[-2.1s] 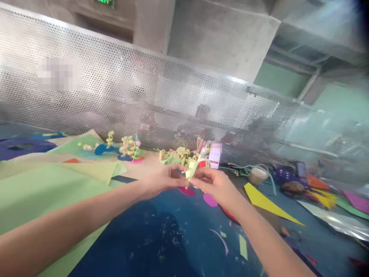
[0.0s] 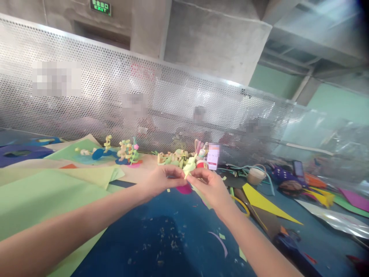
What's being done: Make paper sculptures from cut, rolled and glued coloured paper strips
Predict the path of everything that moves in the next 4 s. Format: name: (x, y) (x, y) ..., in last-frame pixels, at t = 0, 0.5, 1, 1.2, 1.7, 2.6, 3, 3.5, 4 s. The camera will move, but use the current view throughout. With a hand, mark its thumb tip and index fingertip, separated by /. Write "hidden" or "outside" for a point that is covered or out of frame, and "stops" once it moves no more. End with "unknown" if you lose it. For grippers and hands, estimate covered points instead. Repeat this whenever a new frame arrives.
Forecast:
light green paper sculpture with pink base: (189, 168) (186, 168) (188, 169) (188, 169) (190, 168) (183, 165) (179, 174) (196, 196) (197, 176)
left hand: (187, 184)/(187, 181) (184, 178)/(185, 179) (184, 179)/(184, 170) (184, 179)/(185, 172) (183, 179)/(187, 166) (177, 172)/(178, 170) (176, 177)/(181, 174) (183, 190)/(190, 180) (189, 187)/(189, 176)
right hand: (188, 176)/(189, 176) (189, 177)/(187, 174) (191, 176)/(188, 172) (190, 176)/(187, 172) (189, 177)/(188, 176) (193, 184)/(182, 184) (180, 191)/(183, 196) (190, 190)/(189, 186) (196, 177)/(194, 175)

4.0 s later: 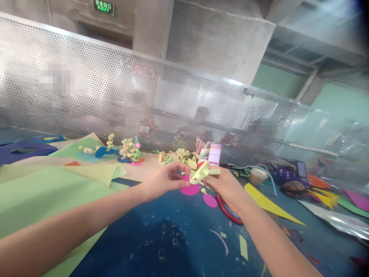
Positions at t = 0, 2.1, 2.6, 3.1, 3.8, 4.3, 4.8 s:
light green paper sculpture with pink base: (199, 174) (183, 156) (184, 157) (192, 166) (195, 169) stops
dark blue hot glue gun: (294, 245) (294, 245) (283, 229) (269, 210) (236, 193) (232, 194) (233, 190)
left hand: (190, 184)/(190, 173) (178, 169)/(178, 165) (180, 169)/(180, 167) (187, 178)/(187, 174) (191, 182)/(192, 178) stops

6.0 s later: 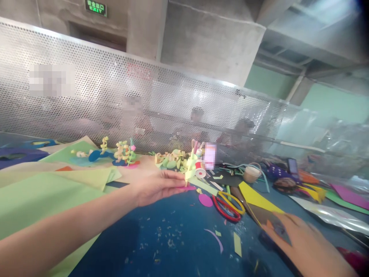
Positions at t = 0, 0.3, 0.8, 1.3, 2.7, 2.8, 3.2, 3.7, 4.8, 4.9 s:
light green paper sculpture with pink base: (190, 168) (194, 174) (193, 172) (194, 173) (186, 173) (187, 174) (191, 188) (195, 207) (187, 187) (187, 187)
left hand: (185, 183)/(184, 178) (189, 188)/(191, 183) (189, 189)/(191, 183) (186, 187)/(189, 178) (179, 177)/(180, 178) (180, 179)/(181, 180) (181, 196)/(189, 194) (185, 198)/(186, 182) (185, 195)/(187, 189) (184, 195)/(187, 188)

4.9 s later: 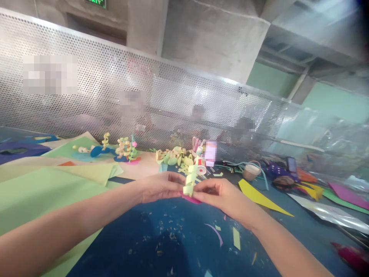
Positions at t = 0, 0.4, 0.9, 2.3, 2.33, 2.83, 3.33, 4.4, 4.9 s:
light green paper sculpture with pink base: (190, 182) (190, 179) (186, 178) (184, 192) (184, 192) (183, 194) (183, 193) (179, 185) (182, 178)
dark blue hot glue gun: (274, 242) (274, 242) (274, 242) (274, 242) (274, 242) (274, 242) (274, 242) (274, 242) (259, 226)
left hand: (187, 190)/(190, 184) (186, 180)/(187, 181) (184, 186)/(183, 180) (180, 201)/(183, 196) (181, 201)/(183, 196) (179, 198)/(182, 194) (179, 203)/(181, 198) (180, 194)/(178, 191) (185, 189)/(183, 187)
right hand: (194, 196)/(190, 196) (191, 191)/(193, 195) (188, 186)/(187, 189) (187, 200)/(184, 198) (186, 200)/(184, 199) (185, 202)/(183, 202) (182, 203)/(183, 204) (242, 205)/(248, 210) unknown

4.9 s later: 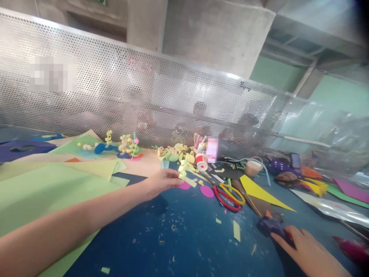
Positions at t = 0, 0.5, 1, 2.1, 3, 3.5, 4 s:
light green paper sculpture with pink base: (183, 172) (181, 165) (181, 162) (184, 165) (185, 165) (184, 166) (189, 170)
dark blue hot glue gun: (257, 218) (241, 202) (225, 185) (216, 186) (216, 185) (258, 191) (273, 231)
left hand: (186, 182)/(183, 181) (182, 175)/(179, 174) (185, 174)/(185, 173) (187, 178)/(184, 178) (187, 178)/(187, 178) (186, 179)/(184, 175) (191, 182)/(191, 182)

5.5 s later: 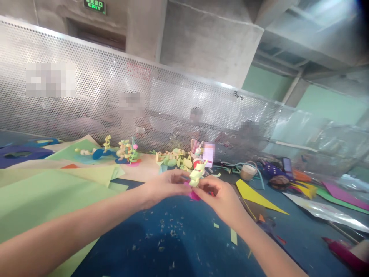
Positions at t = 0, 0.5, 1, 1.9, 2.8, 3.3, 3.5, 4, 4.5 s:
light green paper sculpture with pink base: (196, 178) (185, 184) (190, 192) (191, 188) (195, 193) (190, 187) (187, 189) (176, 192) (181, 194)
left hand: (193, 189)/(195, 182) (184, 189)/(182, 186) (180, 192)/(183, 194) (180, 198)/(183, 199) (183, 202)/(184, 201) (176, 188)/(179, 189) (182, 194)/(182, 192) (184, 198)/(184, 194) (184, 202)/(185, 199)
right hand: (196, 188)/(195, 191) (189, 191)/(187, 186) (190, 197)/(189, 192) (193, 196)/(191, 193) (194, 198)/(191, 200) (192, 198)/(188, 195) (189, 202)/(186, 191) (191, 198)/(191, 188) (189, 201)/(188, 202)

